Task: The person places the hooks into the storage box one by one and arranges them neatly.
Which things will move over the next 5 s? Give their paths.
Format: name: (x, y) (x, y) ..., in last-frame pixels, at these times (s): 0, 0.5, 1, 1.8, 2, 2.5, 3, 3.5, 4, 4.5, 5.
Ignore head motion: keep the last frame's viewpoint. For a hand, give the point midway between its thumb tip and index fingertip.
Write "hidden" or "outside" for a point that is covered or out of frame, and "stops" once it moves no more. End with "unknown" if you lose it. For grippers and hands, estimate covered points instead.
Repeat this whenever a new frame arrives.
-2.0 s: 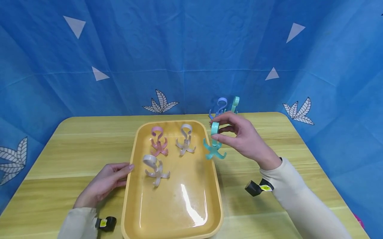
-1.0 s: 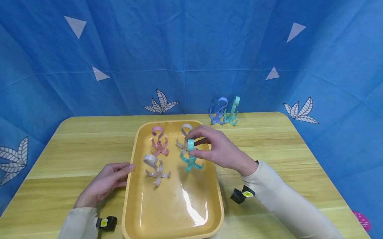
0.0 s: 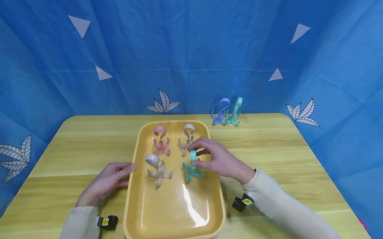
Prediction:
right hand: (191, 157) (194, 156) (196, 153) (216, 131) (220, 127) (228, 121) (235, 113) (236, 109) (239, 102) stops

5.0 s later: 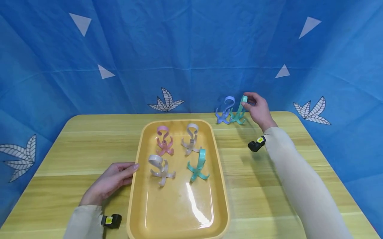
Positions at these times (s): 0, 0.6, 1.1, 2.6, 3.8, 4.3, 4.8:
teal plastic four-claw hook: (241, 111) (243, 113) (248, 114) (250, 138) (244, 156) (240, 162) (233, 172)
right hand: (243, 98) (246, 99) (251, 100) (250, 123) (248, 144) (246, 152) (240, 161)

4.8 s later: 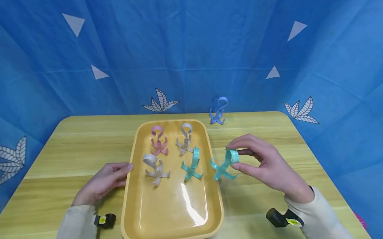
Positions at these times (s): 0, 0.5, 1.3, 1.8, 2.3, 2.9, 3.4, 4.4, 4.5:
teal plastic four-claw hook: (225, 166) (210, 180) (173, 195) (159, 199) (155, 200) stops
right hand: (232, 157) (214, 170) (169, 188) (154, 193) (150, 196) (151, 190) (162, 178) (196, 144) (200, 141)

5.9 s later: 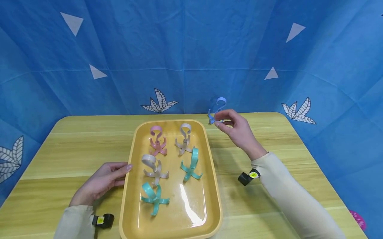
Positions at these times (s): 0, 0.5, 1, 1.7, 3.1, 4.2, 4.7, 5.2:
blue plastic four-claw hook: (217, 110) (217, 110) (217, 110) (217, 110) (219, 112) (226, 117) (229, 120) (232, 124)
right hand: (217, 119) (221, 114) (224, 110) (226, 105) (225, 101) (229, 104) (232, 105) (236, 109)

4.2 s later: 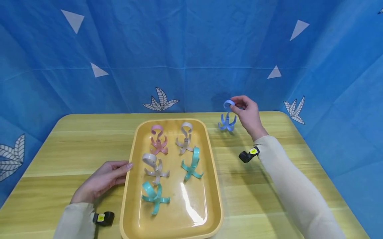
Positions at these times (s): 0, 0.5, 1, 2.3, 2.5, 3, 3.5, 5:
blue plastic four-claw hook: (227, 117) (231, 119) (234, 124) (233, 147) (231, 152) (221, 173) (212, 185) (197, 199)
right hand: (231, 103) (234, 105) (238, 108) (241, 132) (239, 139) (228, 158) (214, 171) (198, 188)

